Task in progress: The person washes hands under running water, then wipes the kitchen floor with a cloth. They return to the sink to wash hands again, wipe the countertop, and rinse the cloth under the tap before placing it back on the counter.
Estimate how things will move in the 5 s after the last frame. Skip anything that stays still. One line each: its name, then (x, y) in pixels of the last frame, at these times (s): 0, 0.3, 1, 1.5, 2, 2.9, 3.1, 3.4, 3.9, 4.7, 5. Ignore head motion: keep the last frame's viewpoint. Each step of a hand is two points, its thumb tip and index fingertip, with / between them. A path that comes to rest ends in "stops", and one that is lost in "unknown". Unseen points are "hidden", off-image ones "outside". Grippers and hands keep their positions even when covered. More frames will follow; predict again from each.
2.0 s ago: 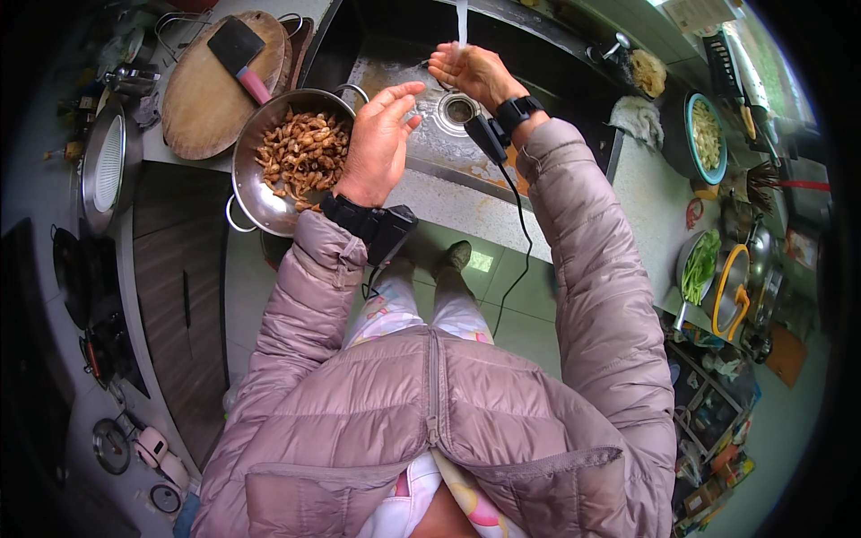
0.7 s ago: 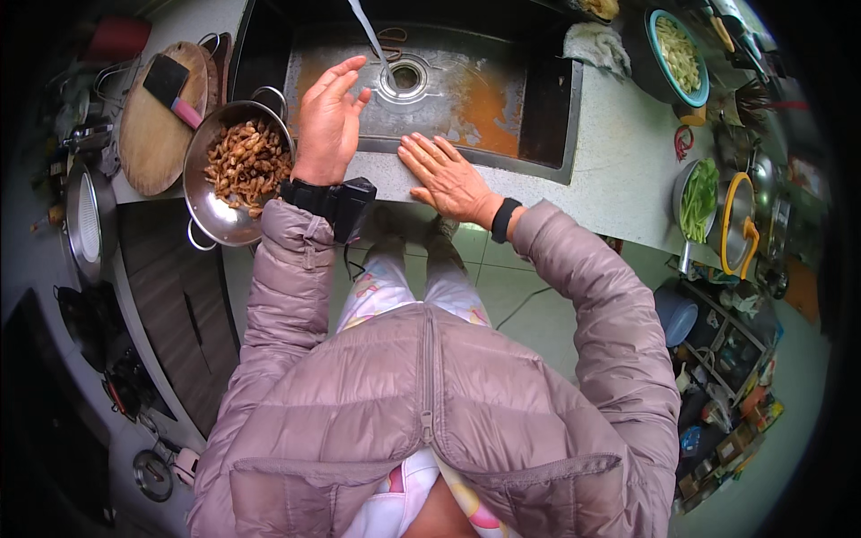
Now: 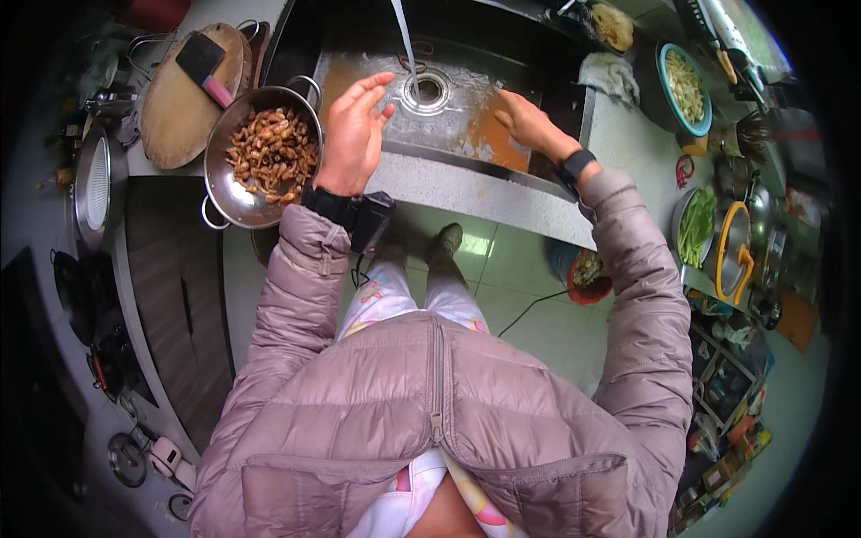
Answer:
white-grey dishcloth: (609, 75) (609, 75) (609, 75) (609, 75) (609, 75) (609, 75) (609, 75) (609, 75) (592, 76) (672, 151) (661, 174)
left hand: (379, 88)/(389, 78) (363, 95)/(371, 83) (351, 92)/(360, 81) (378, 90)/(387, 79) (413, 103)/(422, 92) (436, 75)/(446, 66) (427, 51)/(438, 43) (429, 49)/(440, 42) (421, 60)/(429, 53) (457, 63)/(465, 58) (439, 61)/(448, 54)
right hand: (492, 116)/(495, 93) (408, 20)/(396, 29) (438, 87)/(445, 76) (377, 198)/(373, 149) (530, 139)/(529, 108) (514, 121)/(540, 93) (557, 117)/(583, 99) (569, 131)/(583, 112) (611, 72)/(614, 67) (686, 164)/(684, 159) (588, 179)/(621, 179)

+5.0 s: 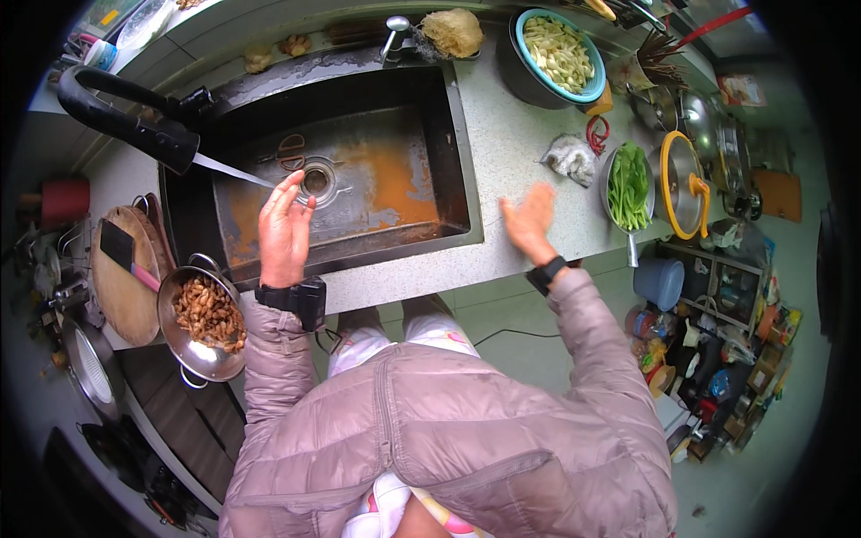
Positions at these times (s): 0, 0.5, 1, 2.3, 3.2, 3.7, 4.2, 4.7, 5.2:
white-grey dishcloth: (570, 159) (570, 159) (562, 152) (213, 126) (260, 195) (270, 191) (270, 202) (262, 206) (267, 180)
left hand: (290, 187)/(297, 172) (271, 188)/(277, 175) (256, 189)/(259, 177) (262, 225)/(267, 210) (246, 186)/(254, 177) (260, 189)/(270, 180) (265, 184)/(275, 175) (264, 185)/(270, 172) (284, 193)/(291, 187)
right hand: (496, 199)/(531, 180) (451, 162)/(469, 128) (557, 157)/(570, 138) (231, 109)/(233, 105) (254, 169)/(253, 175) (275, 153)/(285, 160) (262, 152)/(275, 153) (254, 175)/(253, 180) (295, 159)/(265, 149)

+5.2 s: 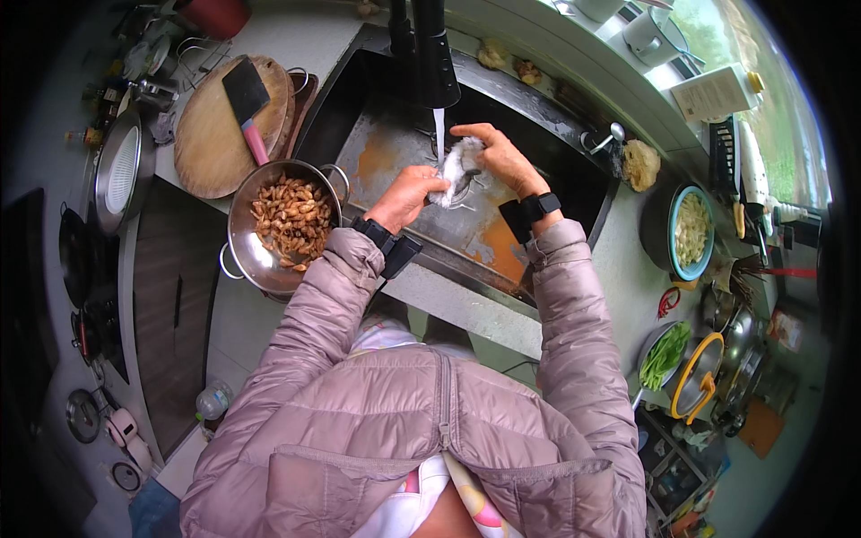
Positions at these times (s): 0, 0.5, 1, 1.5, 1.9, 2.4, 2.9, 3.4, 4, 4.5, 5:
white-grey dishcloth: (457, 167) (448, 167) (441, 171) (457, 185) (467, 184) (487, 217) (487, 217) (496, 198) (641, 264) (614, 202) (614, 257)
left hand: (448, 182)/(454, 181) (447, 171)/(450, 161) (455, 178)/(459, 173) (470, 194)/(473, 194) (481, 201)/(484, 190) (500, 231)/(499, 214) (500, 236)/(498, 226) (500, 235)/(498, 223) (494, 238)/(496, 235) (481, 236)/(484, 233) (491, 235)/(496, 232)
right hand: (472, 162)/(454, 133) (461, 158)/(446, 147) (454, 144)/(433, 142) (446, 154)/(438, 155) (466, 153)/(454, 149) (473, 174)/(459, 174) (485, 186)/(472, 186) (496, 212)/(490, 209) (635, 267)/(642, 267) (624, 210)/(629, 202) (628, 272)/(631, 259)

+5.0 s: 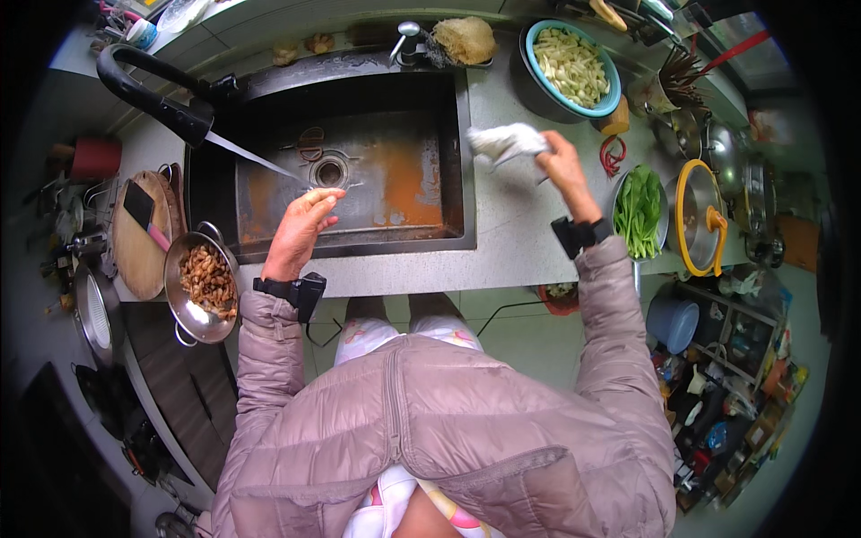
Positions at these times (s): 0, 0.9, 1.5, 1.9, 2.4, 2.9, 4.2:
white-grey dishcloth: (507, 143) (556, 175) (410, 261) (402, 249) (419, 280) hidden (305, 273)
left hand: (333, 198)/(343, 193) (323, 231)/(336, 225) (287, 246)/(301, 239) (270, 262)/(285, 253) (236, 282)/(250, 270) (228, 286)/(243, 273) (249, 260)/(263, 249)
right hand: (531, 148)/(530, 134) (557, 170)/(556, 155) (415, 282)/(404, 258) (421, 257)/(408, 240) (428, 282)/(434, 267) (272, 296)/(259, 285) (314, 267)/(299, 250)

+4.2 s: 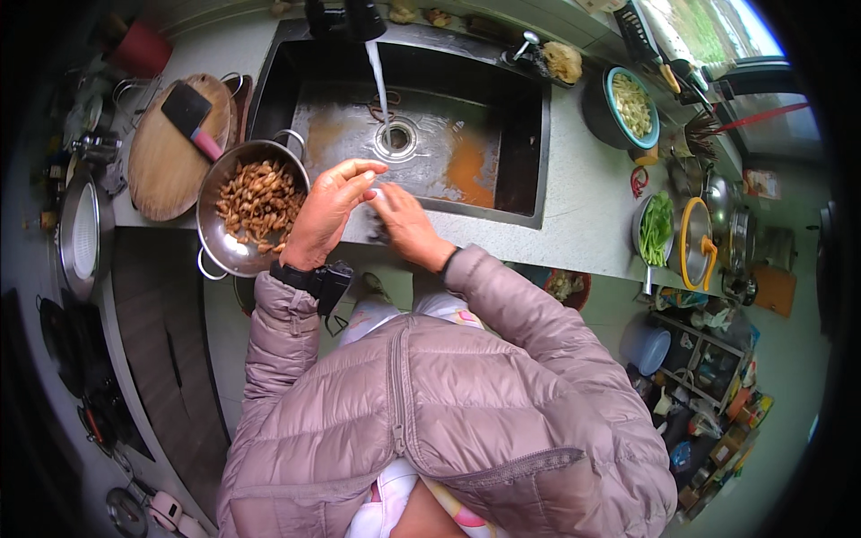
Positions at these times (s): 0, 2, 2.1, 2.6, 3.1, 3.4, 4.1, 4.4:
white-grey dishcloth: (378, 219) (379, 111) (385, 111) (385, 96) (389, 115) (388, 124) (400, 117) (377, 112)
left hand: (371, 175)/(385, 169) (359, 104)/(371, 99) (365, 107)/(375, 106) (381, 96)/(388, 91) (362, 108)/(376, 108) (375, 110)/(386, 107) (374, 112)/(383, 108) (377, 104)/(388, 102)
right hand: (389, 215)/(378, 194) (394, 97)/(389, 103) (394, 89)/(393, 94) (399, 73)/(394, 74) (392, 93)/(388, 99) (382, 100)/(392, 105) (405, 94)/(396, 101) (376, 99)/(387, 103)

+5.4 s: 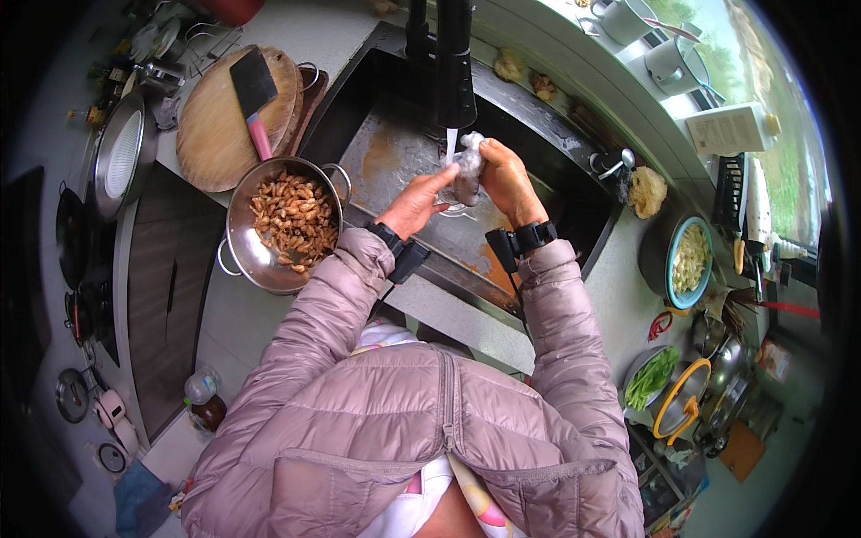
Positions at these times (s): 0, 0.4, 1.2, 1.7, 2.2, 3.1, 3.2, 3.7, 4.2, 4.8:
white-grey dishcloth: (468, 167) (467, 170) (447, 162) (439, 169) (431, 172) (434, 163) (429, 157) (426, 173) (433, 165) (441, 166)
left hand: (450, 168)/(461, 175) (424, 163)/(441, 165) (431, 164)/(443, 168) (442, 163)/(452, 161) (431, 165)/(441, 162) (442, 176)/(446, 173) (433, 166)/(442, 164) (439, 186)/(446, 178) (447, 189)/(445, 167) (444, 182)/(446, 184)
right hand: (482, 143)/(469, 145) (502, 149)/(496, 145) (450, 149)/(446, 138) (450, 142)/(462, 151) (434, 164)/(448, 168) (437, 143)/(438, 145) (419, 157)/(427, 159) (431, 160)/(439, 165) (423, 166)/(430, 165) (449, 133)/(453, 146)

